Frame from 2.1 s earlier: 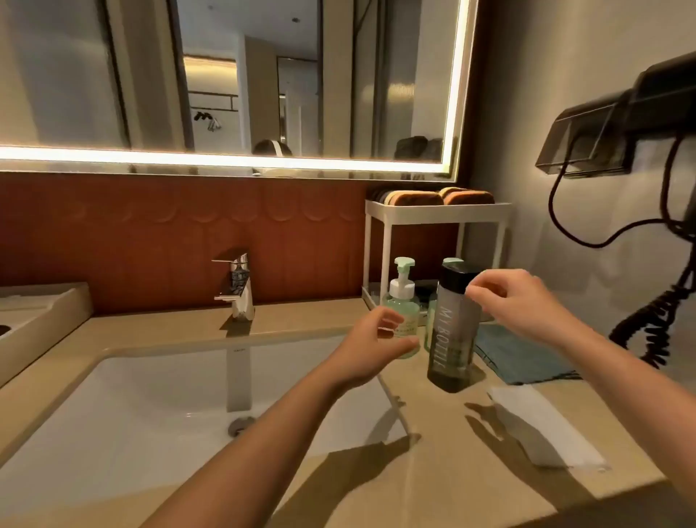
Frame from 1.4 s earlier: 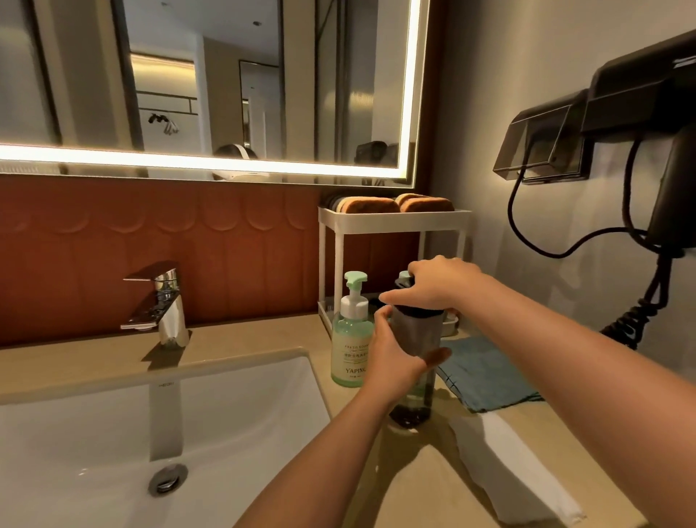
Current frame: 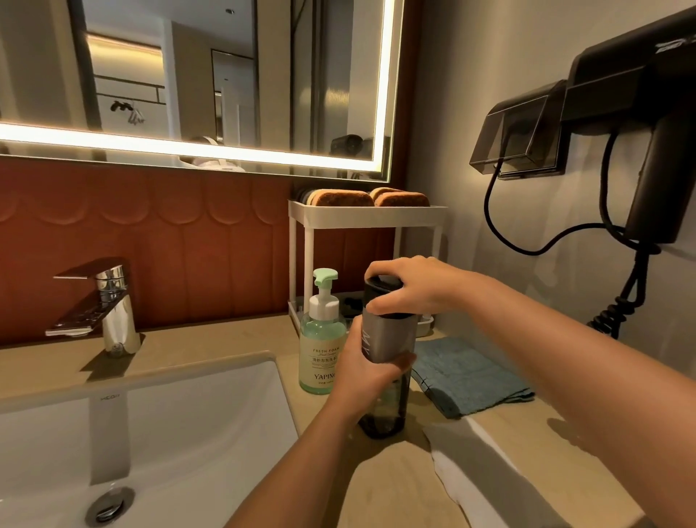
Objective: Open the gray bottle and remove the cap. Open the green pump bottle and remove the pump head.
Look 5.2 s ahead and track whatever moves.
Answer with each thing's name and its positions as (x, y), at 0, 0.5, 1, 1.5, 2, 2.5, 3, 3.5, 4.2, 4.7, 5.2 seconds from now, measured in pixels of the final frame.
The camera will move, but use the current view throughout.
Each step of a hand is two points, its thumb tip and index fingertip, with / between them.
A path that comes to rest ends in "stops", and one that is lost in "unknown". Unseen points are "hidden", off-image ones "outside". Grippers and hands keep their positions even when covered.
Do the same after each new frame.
gray translucent bottle: (387, 372) (384, 372) (371, 375) (369, 375) (368, 374) (368, 359) (371, 352) (355, 351) stops
black bottle cap: (386, 293) (390, 301) (379, 298) (378, 298) (382, 296) (415, 253) (470, 398) (500, 420) (509, 429) stops
mint green soap bottle: (322, 355) (322, 355) (322, 355) (322, 355) (322, 355) (322, 355) (322, 355) (322, 355) (322, 355) (309, 349) (287, 395)
green and white pump head: (324, 298) (324, 298) (324, 298) (324, 298) (324, 298) (324, 298) (324, 298) (324, 298) (324, 298) (316, 297) (298, 324)
left hand: (417, 356)/(381, 310) (417, 358)/(379, 309) (407, 356)/(367, 310) (407, 357)/(367, 314) (406, 359)/(366, 311) (402, 351)/(349, 304) (386, 341)/(345, 310) (338, 338)/(311, 325) (336, 318)/(302, 285) (330, 348)/(312, 304) (321, 378)/(299, 334)
right hand: (362, 303)/(360, 280) (341, 289)/(379, 269) (331, 291)/(369, 271) (324, 290)/(364, 269) (336, 302)/(368, 278) (390, 265)/(390, 236) (448, 394)/(469, 371) (479, 412)/(507, 392) (335, 250)/(343, 246) (296, 273)/(313, 266) (283, 295)/(295, 290)

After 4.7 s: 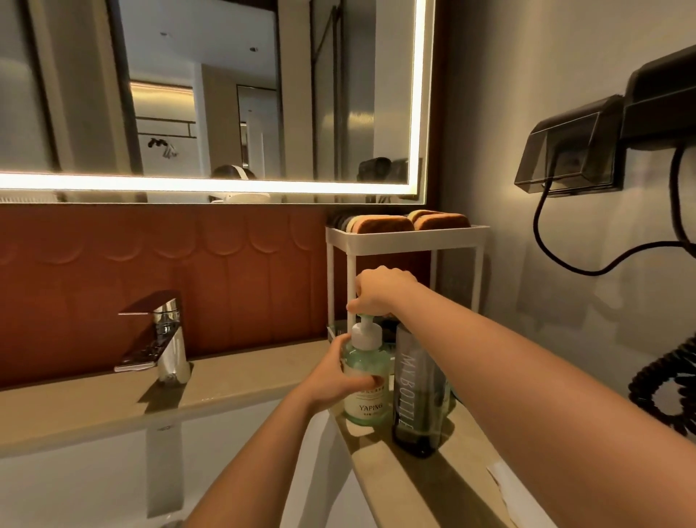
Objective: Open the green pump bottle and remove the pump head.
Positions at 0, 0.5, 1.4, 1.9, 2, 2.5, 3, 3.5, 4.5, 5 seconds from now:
mint green soap bottle: (367, 384) (355, 441) outside outside outside outside outside outside outside outside
green and white pump head: (367, 328) (356, 358) (443, 451) (450, 451) (450, 451) (451, 463) (454, 472) (455, 478) (454, 474) (458, 482)
left hand: (383, 380)/(359, 333) (382, 415)/(351, 367) (495, 527)/(407, 448) outside/(430, 457) outside/(426, 452) outside/(440, 460) outside/(440, 471) outside/(438, 468) outside/(439, 469) outside/(439, 471)
right hand: (345, 304)/(359, 295) (338, 329)/(347, 322) (408, 470)/(397, 420) (391, 472)/(398, 458) (393, 472)/(402, 460) (413, 499)/(397, 457) (439, 497)/(433, 433) outside/(418, 407) (437, 527)/(428, 401) (437, 521)/(420, 422)

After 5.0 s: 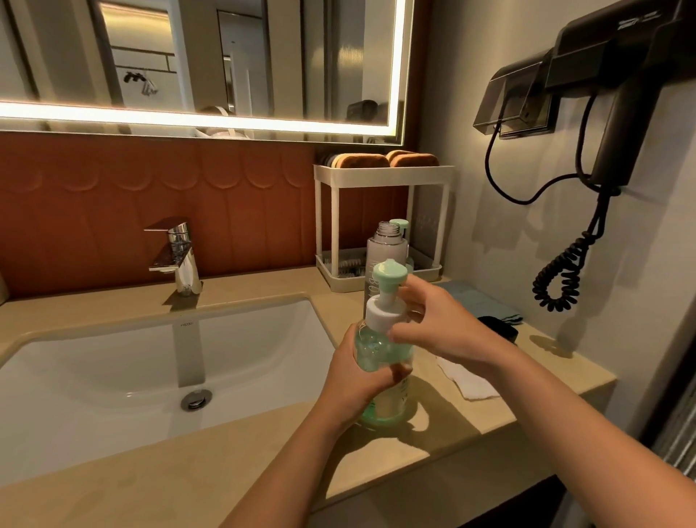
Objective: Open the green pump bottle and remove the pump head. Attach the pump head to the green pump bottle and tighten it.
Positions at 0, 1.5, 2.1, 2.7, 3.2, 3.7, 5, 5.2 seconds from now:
mint green soap bottle: (384, 373) (388, 358) (355, 318) (348, 291) (349, 285) stops
green and white pump head: (386, 300) (500, 296) (429, 309) (417, 311) (414, 313) (414, 313) hidden hidden
mint green soap bottle: hidden (407, 281) (407, 281) (407, 281) (407, 281) (407, 281) (374, 389) (375, 387)
green and white pump head: (400, 226) (400, 226) (400, 226) (400, 226) (400, 226) (406, 221) (372, 321) (376, 318)
left hand: (415, 368)/(386, 321) (423, 359)/(372, 306) (377, 314)/(342, 277) (365, 289)/(341, 260) (352, 263)/(329, 244) (355, 243)/(340, 229) (413, 363)/(380, 316) (415, 367)/(378, 330)
right hand: (376, 332)/(371, 282) (492, 283)/(493, 290) (412, 311)/(427, 319) (399, 315)/(421, 320) (403, 218)/(407, 198) (393, 217)/(397, 213) (359, 276)/(367, 254) (411, 268)/(411, 243)

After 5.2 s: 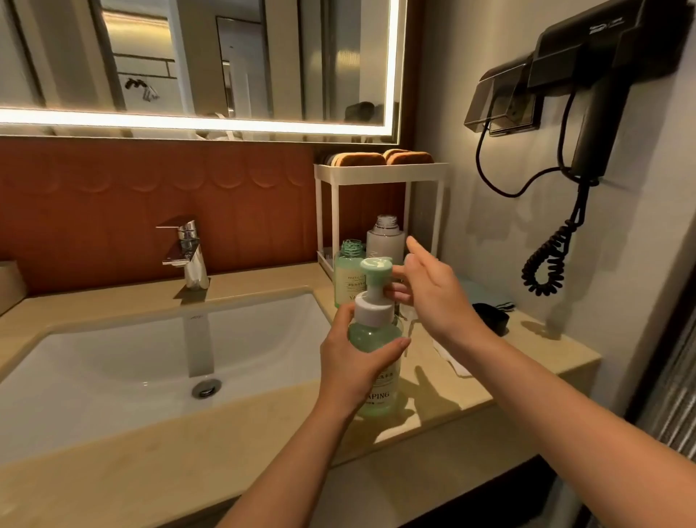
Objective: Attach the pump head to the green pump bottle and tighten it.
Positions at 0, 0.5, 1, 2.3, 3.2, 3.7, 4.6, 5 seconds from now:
mint green soap bottle: (375, 368) (374, 368) (374, 369) (375, 384) stops
left hand: (410, 341)/(377, 310) (405, 347)/(369, 306) (396, 353)/(370, 311) (402, 373)/(381, 320) (393, 372)/(377, 330) (396, 373)/(375, 330) (403, 372)/(376, 328) (393, 373)/(377, 331)
right hand: (404, 252)/(405, 231) (350, 314)/(344, 283) (341, 324)/(340, 310) (359, 335)/(354, 295) (361, 334)/(360, 266) (343, 334)/(366, 297) (348, 333)/(364, 282) (355, 334)/(359, 295)

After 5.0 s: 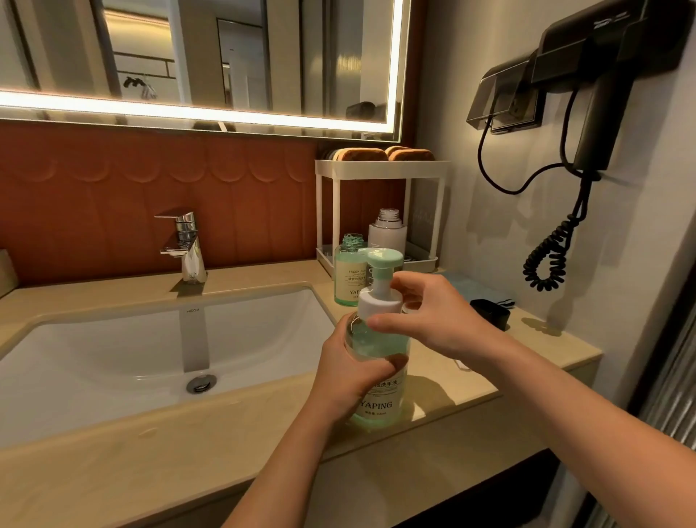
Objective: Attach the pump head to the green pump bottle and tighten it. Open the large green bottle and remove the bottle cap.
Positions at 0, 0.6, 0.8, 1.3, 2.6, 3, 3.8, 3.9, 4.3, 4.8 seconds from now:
mint green soap bottle: (378, 372) (378, 364) (378, 363) (370, 347) (379, 291) (376, 290) (344, 288) (344, 288) hidden hidden
green and white pump head: (381, 292) (440, 246) (461, 246) (469, 279) (426, 311) (424, 311) (395, 318) (395, 318) hidden hidden
left hand: (397, 362)/(381, 319) (408, 365)/(383, 318) (407, 366)/(383, 318) (391, 344)/(370, 302) (396, 285)/(359, 266) (391, 281)/(339, 256) (203, 355)/(207, 339) (147, 373)/(155, 355) outside outside
right hand: (361, 320)/(364, 282) (440, 251)/(429, 247) (468, 241)/(457, 241) (462, 266)/(463, 284) (411, 301)/(434, 305) (415, 289)/(424, 280) (250, 321)/(255, 324) (205, 334)/(211, 336) outside outside

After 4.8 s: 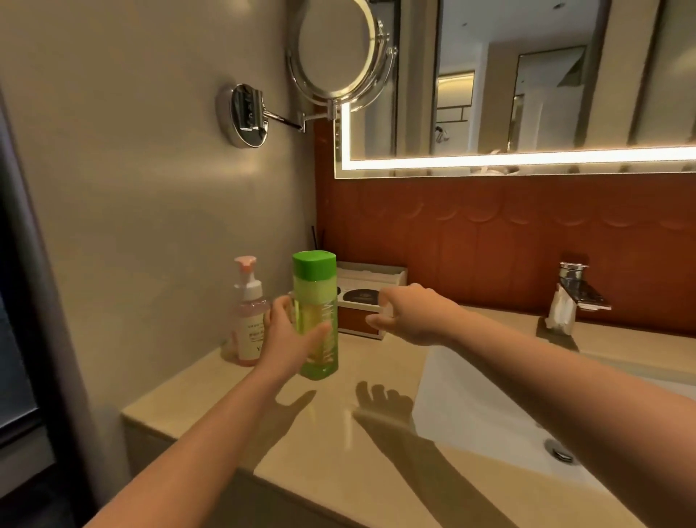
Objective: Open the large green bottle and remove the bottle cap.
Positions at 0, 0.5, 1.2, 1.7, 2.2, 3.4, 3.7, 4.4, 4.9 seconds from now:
large lime green bottle: (316, 328) (316, 328) (352, 366) (373, 389) stops
bright green bottle cap: (314, 265) (309, 263) (346, 283) (359, 292) (360, 291) (372, 299) (366, 297) stops
left hand: (329, 321)/(291, 292) (332, 309)/(303, 287) (375, 351)/(352, 316) (401, 352)/(372, 315) (402, 352)/(374, 311) (411, 358)/(377, 311) (406, 366)/(372, 315) (409, 359)/(375, 314) (406, 360)/(372, 312)
right hand: (363, 315)/(380, 306) (289, 272)/(313, 247) (311, 295)/(339, 281) (328, 309)/(364, 280) (325, 287)/(355, 280) (362, 334)/(327, 268) (317, 301)/(381, 290) (325, 300)/(364, 288) (322, 307)/(373, 288)

